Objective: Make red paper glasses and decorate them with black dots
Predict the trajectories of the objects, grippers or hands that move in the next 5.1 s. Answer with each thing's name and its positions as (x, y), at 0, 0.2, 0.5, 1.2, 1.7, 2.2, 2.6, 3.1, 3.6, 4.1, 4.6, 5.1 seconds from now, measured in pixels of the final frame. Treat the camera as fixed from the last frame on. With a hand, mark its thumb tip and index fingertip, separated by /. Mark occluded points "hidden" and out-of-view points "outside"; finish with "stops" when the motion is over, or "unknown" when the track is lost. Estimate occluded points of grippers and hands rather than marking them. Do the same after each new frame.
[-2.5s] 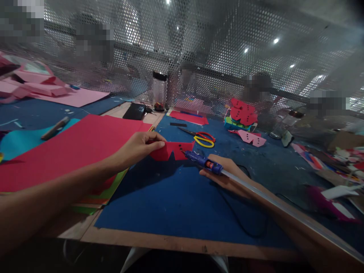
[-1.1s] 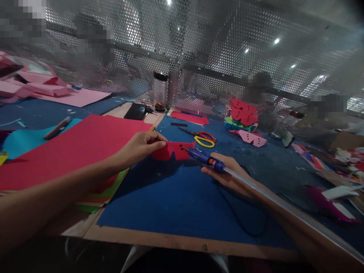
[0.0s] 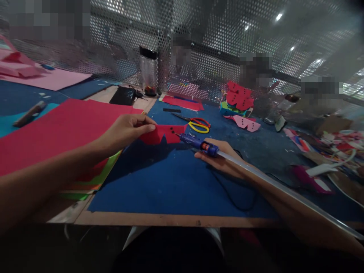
red paper glasses: (164, 131) (164, 131) (163, 129) (165, 138) (168, 148) (169, 154) (170, 152) stops
blue hot glue gun: (201, 145) (204, 144) (208, 140) (237, 134) (235, 133) (233, 132) (232, 134) hidden hidden hidden hidden (240, 140)
red and yellow handled scissors: (192, 122) (192, 122) (192, 122) (192, 122) (192, 122) (192, 122) (192, 122) (191, 121) (195, 123) (219, 111) (231, 106) (218, 129)
black paper strip: (172, 110) (172, 110) (172, 110) (172, 110) (172, 110) (172, 110) (172, 110) (172, 110) (172, 109) (172, 111) (172, 92) (199, 125)
left hand: (157, 127)/(158, 128) (158, 128)/(158, 129) (156, 125)/(156, 128) (158, 132)/(156, 134) (157, 143)/(162, 143) (153, 150)/(163, 145) (155, 148)/(165, 145) (155, 133)/(160, 131) (167, 109)/(169, 108) (171, 110)/(171, 110) (176, 94)/(173, 95) (209, 133)/(202, 132)
right hand: (198, 156)/(207, 155) (199, 155)/(207, 155) (203, 151)/(210, 151) (237, 141)/(238, 136) (237, 143)/(240, 138) (235, 143)/(236, 137) (236, 145)/(237, 138) (206, 128)/(205, 123) (209, 128)/(208, 126) (213, 120)/(218, 121) (219, 113)/(221, 118) (205, 145)/(212, 141)

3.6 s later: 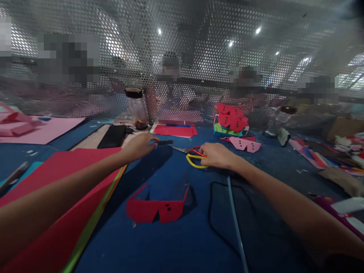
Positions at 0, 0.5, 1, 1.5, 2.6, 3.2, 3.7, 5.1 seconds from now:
red and yellow handled scissors: (189, 154) (210, 143) (221, 142) (206, 183) (206, 196) stops
black paper strip: (163, 143) (165, 142) (158, 131) (180, 189) (152, 176) (150, 176) (151, 175) (153, 174)
left hand: (157, 144)/(160, 141) (163, 143)/(163, 141) (161, 134)/(160, 133) (190, 208)/(183, 200) (167, 193)/(168, 181) (166, 193)/(167, 183) (168, 192)/(168, 181) (169, 191)/(169, 178)
right hand: (204, 159)/(203, 156) (204, 159)/(210, 157) (206, 157)/(212, 159) (186, 229)/(198, 209) (204, 211)/(209, 202) (204, 210)/(210, 203) (204, 210)/(210, 206) (207, 206)/(214, 208)

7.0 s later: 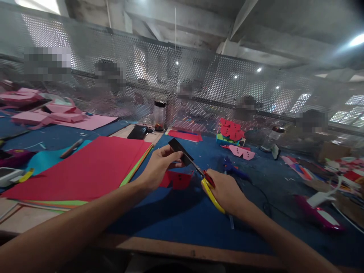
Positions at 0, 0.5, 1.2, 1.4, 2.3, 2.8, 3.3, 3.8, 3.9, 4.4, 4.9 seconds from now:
black paper strip: (180, 151) (180, 152) (182, 153) (182, 154) (184, 157) (185, 156) (185, 157) (185, 158) (185, 158) (186, 159) (187, 161)

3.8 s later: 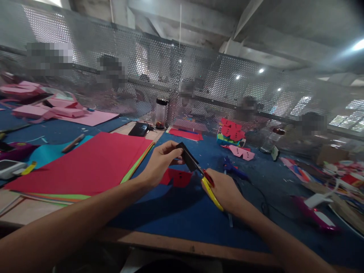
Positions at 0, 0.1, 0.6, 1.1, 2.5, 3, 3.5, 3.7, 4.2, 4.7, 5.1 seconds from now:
red and yellow handled scissors: (204, 176) (204, 176) (204, 176) (204, 176) (209, 165) (211, 165) (208, 170) (205, 174) stops
black paper strip: (187, 156) (187, 156) (187, 157) (189, 160) (189, 162) (194, 161) (180, 148) (175, 144) stops
left hand: (184, 150)/(183, 151) (184, 150)/(183, 151) (185, 151)/(183, 153) (186, 153)/(185, 155) (188, 154)/(185, 157) (198, 167)/(194, 168) (190, 157)/(189, 157) (186, 153)/(187, 151) stops
right hand: (204, 181)/(207, 183) (204, 181)/(208, 184) (204, 181)/(207, 184) (204, 182)/(206, 184) (201, 172)/(204, 180) (201, 174)/(203, 176) (203, 177)/(206, 176) (202, 178)/(207, 178) (203, 179)/(210, 181) stops

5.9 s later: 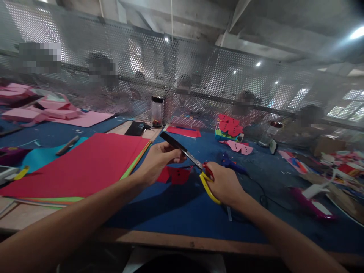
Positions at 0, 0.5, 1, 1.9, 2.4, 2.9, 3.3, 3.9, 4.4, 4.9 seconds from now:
left hand: (185, 152)/(185, 151) (184, 151)/(185, 151) (184, 152)/(184, 152) (180, 146)/(181, 146) (181, 148)/(181, 148) (182, 148)/(182, 148) (181, 148)/(181, 148) (178, 145)/(179, 146) (180, 147)/(181, 148) (180, 147)/(180, 149)

